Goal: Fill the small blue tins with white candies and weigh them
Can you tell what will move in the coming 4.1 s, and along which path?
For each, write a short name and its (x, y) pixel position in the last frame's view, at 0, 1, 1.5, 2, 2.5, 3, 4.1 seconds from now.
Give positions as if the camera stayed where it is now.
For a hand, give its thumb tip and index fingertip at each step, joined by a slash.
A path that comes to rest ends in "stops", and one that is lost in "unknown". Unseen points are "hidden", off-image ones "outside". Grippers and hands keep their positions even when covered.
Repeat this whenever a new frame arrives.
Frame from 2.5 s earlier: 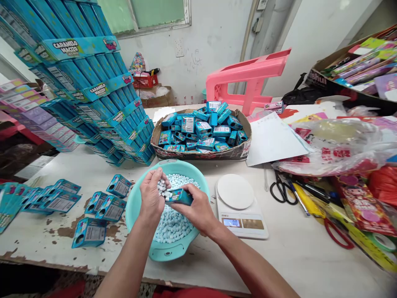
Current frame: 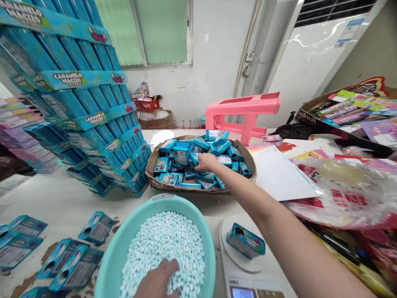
small blue tin: (195, 159) outside outside outside outside outside (172, 279)
left hand: (176, 290)/(179, 270) (162, 248)/(162, 243) (159, 250)/(156, 246) (160, 250)/(158, 245) (154, 247)/(155, 250) (148, 246)/(151, 249) (160, 231)/(159, 242)
right hand: (194, 158)/(198, 158) outside outside outside outside outside (165, 291)/(172, 265)

